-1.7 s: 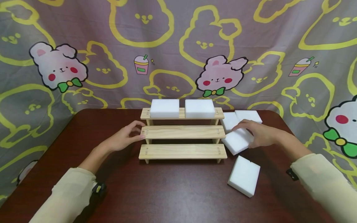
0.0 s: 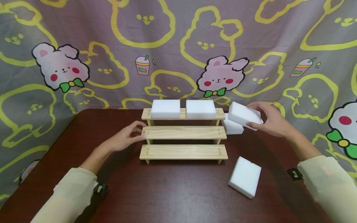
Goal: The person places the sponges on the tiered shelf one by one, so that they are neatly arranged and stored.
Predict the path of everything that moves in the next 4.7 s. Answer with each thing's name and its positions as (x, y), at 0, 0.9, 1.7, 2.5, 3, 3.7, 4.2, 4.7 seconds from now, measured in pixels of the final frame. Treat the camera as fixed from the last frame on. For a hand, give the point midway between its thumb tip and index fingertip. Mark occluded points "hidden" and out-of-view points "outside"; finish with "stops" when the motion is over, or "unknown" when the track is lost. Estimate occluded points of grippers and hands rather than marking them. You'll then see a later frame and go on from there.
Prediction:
white rectangular sponge: (245, 116) (236, 121) (227, 128) (210, 134) (203, 136) (192, 138) (187, 139) (182, 139)
right hand: (248, 116) (240, 122) (231, 128) (214, 134) (206, 137) (197, 140) (191, 141) (186, 141)

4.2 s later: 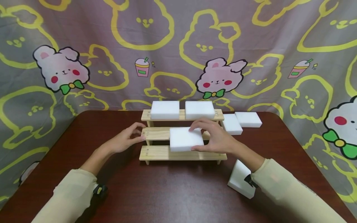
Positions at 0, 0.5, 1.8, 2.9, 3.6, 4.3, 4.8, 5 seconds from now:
white rectangular sponge: (186, 139) (182, 140) (167, 138) (163, 134) (163, 133) stops
right hand: (190, 141) (185, 141) (171, 141) (169, 138) (172, 136) (172, 134) stops

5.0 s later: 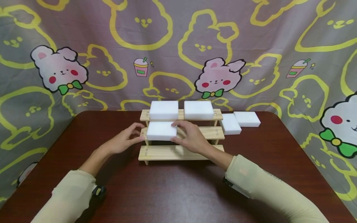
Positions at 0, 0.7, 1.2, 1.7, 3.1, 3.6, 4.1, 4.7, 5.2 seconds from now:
white rectangular sponge: (240, 189) (240, 189) (240, 189) (240, 189) (240, 189) (240, 189) (240, 189) (244, 176) (239, 163)
right hand: (171, 133) (170, 131) (170, 131) (170, 131) (196, 134) (210, 132) (226, 142) (237, 161) (237, 151)

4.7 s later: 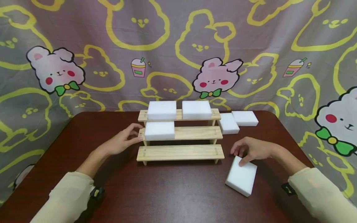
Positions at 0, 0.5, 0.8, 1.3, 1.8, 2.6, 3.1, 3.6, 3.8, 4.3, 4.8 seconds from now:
white rectangular sponge: (242, 175) (236, 162) (234, 161) (235, 155) (235, 145) (238, 132) (239, 124) (239, 122) (241, 121) (236, 124) (226, 131)
right hand: (235, 161) (235, 151) (235, 153) (236, 152) (238, 145) (242, 132) (243, 126) (243, 125) (244, 124) (239, 126) (229, 133)

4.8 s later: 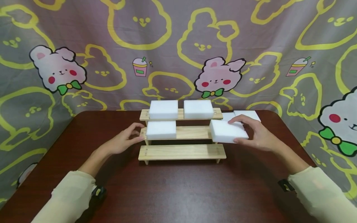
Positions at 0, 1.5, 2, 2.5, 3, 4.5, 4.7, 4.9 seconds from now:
white rectangular sponge: (229, 132) (214, 137) (208, 134) (202, 133) (202, 132) (200, 131) stops
right hand: (231, 132) (218, 139) (211, 136) (205, 135) (206, 135) (210, 133) stops

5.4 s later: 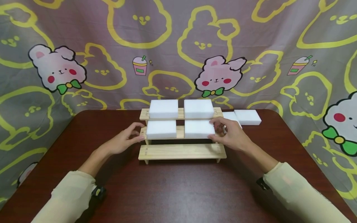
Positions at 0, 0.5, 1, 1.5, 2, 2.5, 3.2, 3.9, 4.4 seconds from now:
right hand: (209, 131) (209, 130) (209, 129) (209, 129) (215, 128) (231, 123) (243, 119) (248, 118) (250, 117)

